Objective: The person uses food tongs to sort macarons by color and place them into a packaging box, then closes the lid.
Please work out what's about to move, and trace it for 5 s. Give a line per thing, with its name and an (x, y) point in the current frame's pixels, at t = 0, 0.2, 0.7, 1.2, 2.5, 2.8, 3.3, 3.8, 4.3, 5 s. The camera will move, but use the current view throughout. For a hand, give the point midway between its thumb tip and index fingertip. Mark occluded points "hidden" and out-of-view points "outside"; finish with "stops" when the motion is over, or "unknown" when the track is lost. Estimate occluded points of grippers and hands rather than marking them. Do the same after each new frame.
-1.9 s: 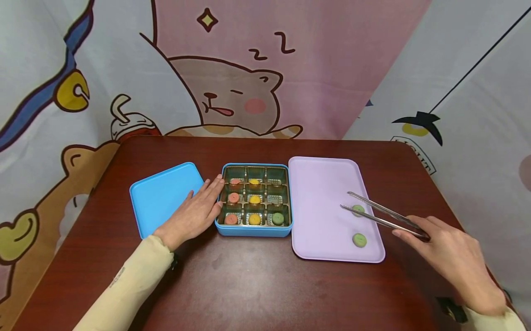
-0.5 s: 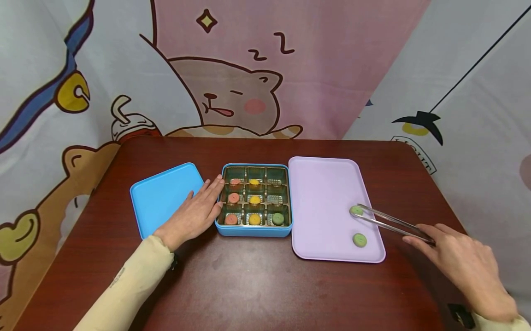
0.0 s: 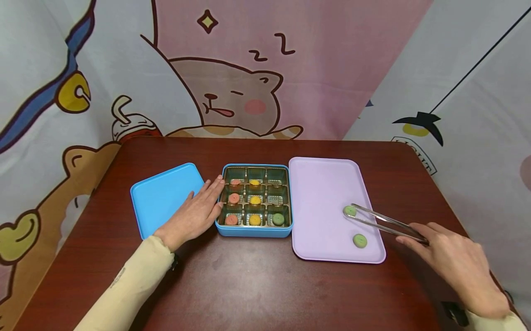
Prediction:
metal food tongs: (401, 229) (402, 229) (400, 229) (390, 222) (358, 208) (350, 205) (339, 200) (332, 199) stops
green macaron: (350, 211) (350, 211) (349, 212) (338, 206) (305, 195) (296, 194) (284, 192) (280, 194) (279, 195) (275, 200)
right hand: (412, 238) (413, 240) (412, 238) (401, 229) (368, 213) (360, 211) (347, 205) (340, 203) stops

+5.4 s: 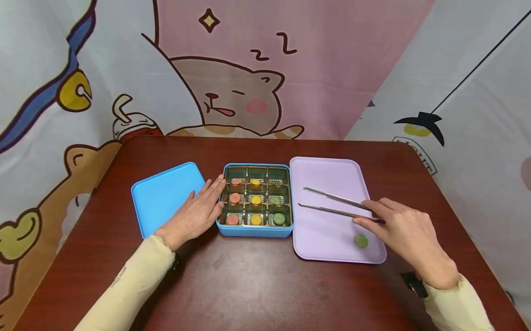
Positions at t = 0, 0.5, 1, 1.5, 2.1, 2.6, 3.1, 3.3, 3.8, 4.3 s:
metal food tongs: (355, 210) (388, 227) (405, 238) (417, 248) (417, 249) (404, 238) (385, 226) (380, 223) (364, 212) (351, 201)
green macaron: (361, 241) (361, 241) (361, 241) (361, 241) (361, 240) (350, 228) (334, 219) (329, 214) (312, 202) (300, 191)
right hand: (366, 216) (402, 235) (418, 247) (430, 255) (430, 257) (416, 245) (396, 233) (391, 229) (373, 217) (358, 207)

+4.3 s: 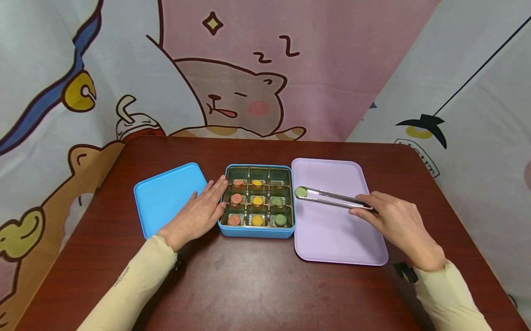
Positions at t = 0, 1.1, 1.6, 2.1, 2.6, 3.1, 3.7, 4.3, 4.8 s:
metal food tongs: (353, 202) (338, 188) (331, 184) (328, 182) (325, 180) (329, 182) (359, 194) (397, 209) (420, 220)
green macaron: (301, 192) (287, 178) (282, 176) (280, 176) (279, 178) (277, 182) stops
right hand: (359, 208) (345, 194) (338, 189) (333, 187) (330, 186) (336, 189) (371, 201) (410, 217) (429, 225)

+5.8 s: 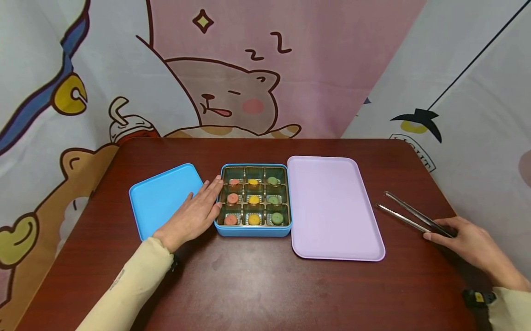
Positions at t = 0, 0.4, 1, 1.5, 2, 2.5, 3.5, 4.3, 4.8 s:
right hand: (442, 230) (441, 231) (440, 219) (398, 207) (343, 214) (310, 212) (292, 211) unknown

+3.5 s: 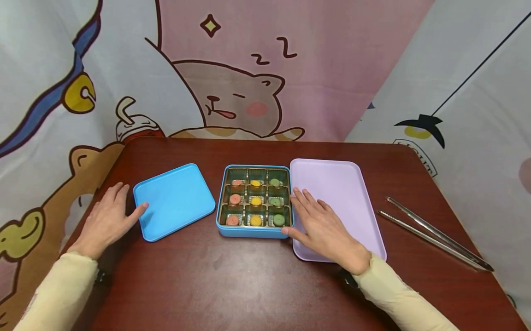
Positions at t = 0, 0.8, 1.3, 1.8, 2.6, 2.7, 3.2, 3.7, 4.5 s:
blue square box lid: (173, 201) (173, 201) (168, 208) (163, 207) (170, 183) (177, 180) (223, 167) (252, 159) (270, 152)
left hand: (141, 196) (140, 206) (138, 196) (138, 181) (133, 156) (140, 153) (185, 138) (213, 134) (230, 146)

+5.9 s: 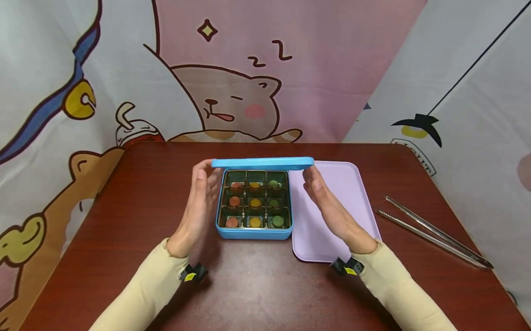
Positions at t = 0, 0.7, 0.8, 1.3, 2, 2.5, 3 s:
blue square box lid: (263, 164) (258, 183) (257, 186) (257, 192) (255, 196) stops
left hand: (215, 166) (228, 184) (229, 190) (231, 204) (230, 208) stops
right hand: (317, 167) (302, 191) (301, 195) (295, 205) (292, 208) stops

